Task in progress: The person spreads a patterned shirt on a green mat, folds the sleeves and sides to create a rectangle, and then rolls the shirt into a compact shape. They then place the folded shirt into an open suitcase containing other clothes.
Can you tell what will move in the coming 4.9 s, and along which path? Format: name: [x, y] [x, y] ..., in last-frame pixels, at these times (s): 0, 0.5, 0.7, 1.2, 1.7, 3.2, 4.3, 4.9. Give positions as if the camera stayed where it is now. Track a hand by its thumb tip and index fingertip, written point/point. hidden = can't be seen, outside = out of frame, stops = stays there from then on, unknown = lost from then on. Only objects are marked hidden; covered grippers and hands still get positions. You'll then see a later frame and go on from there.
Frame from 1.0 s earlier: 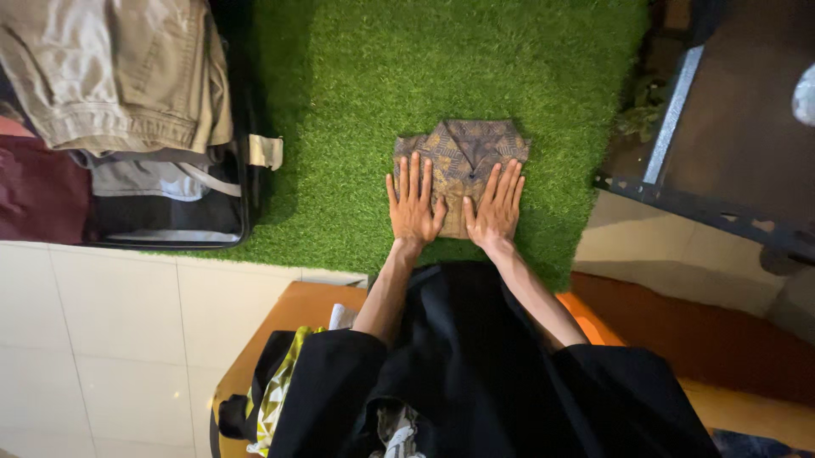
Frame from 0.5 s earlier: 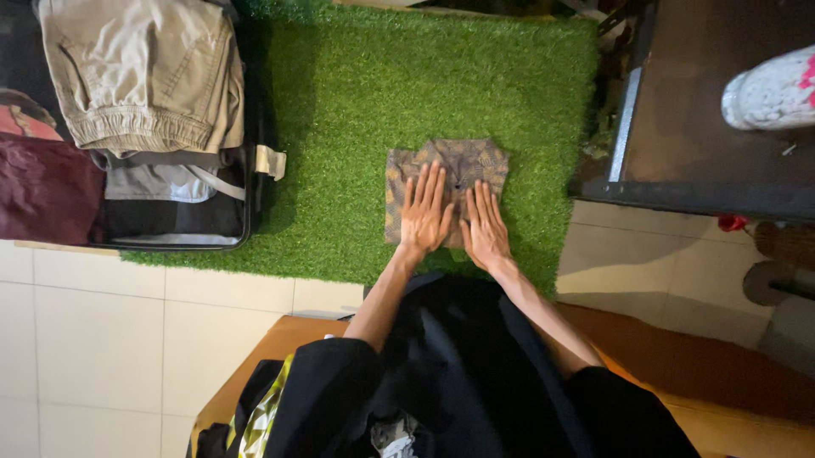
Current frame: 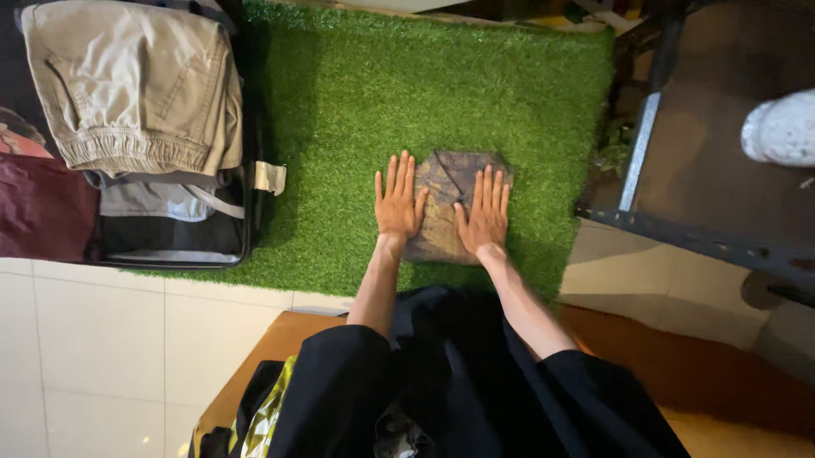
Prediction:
folded patterned shirt: [451, 206] [447, 205] [444, 216] [440, 229] [450, 255] [197, 333] [90, 228] [108, 195]
left hand: [425, 189]/[408, 157] [426, 196]/[411, 165] [422, 245]/[417, 214] [389, 262]/[370, 236] [418, 279]/[383, 261] [130, 363]/[124, 344] [12, 238]/[25, 231] [13, 192]/[25, 189]
right hand: [457, 203]/[484, 172] [452, 205]/[476, 173] [459, 249]/[469, 217] [485, 265]/[506, 237] [483, 269]/[491, 255] [242, 329]/[247, 292] [136, 211]/[159, 184] [163, 191]/[196, 173]

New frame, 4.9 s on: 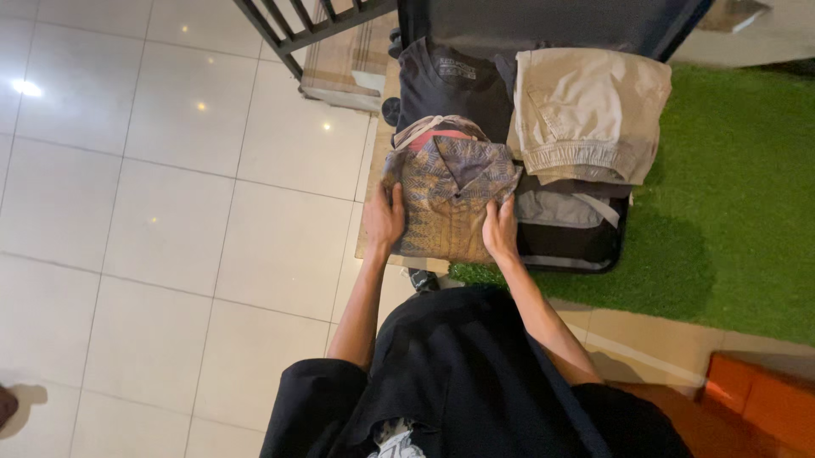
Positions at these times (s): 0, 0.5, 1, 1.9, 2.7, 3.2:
left hand: [397, 186]/[388, 185] [403, 188]/[384, 170] [416, 204]/[390, 168] [412, 263]/[414, 207] [425, 214]/[420, 175] [450, 199]/[435, 156]
right hand: [491, 202]/[507, 190] [498, 199]/[510, 188] [486, 206]/[519, 182] [461, 274]/[480, 211] [474, 222]/[505, 187] [456, 194]/[501, 166]

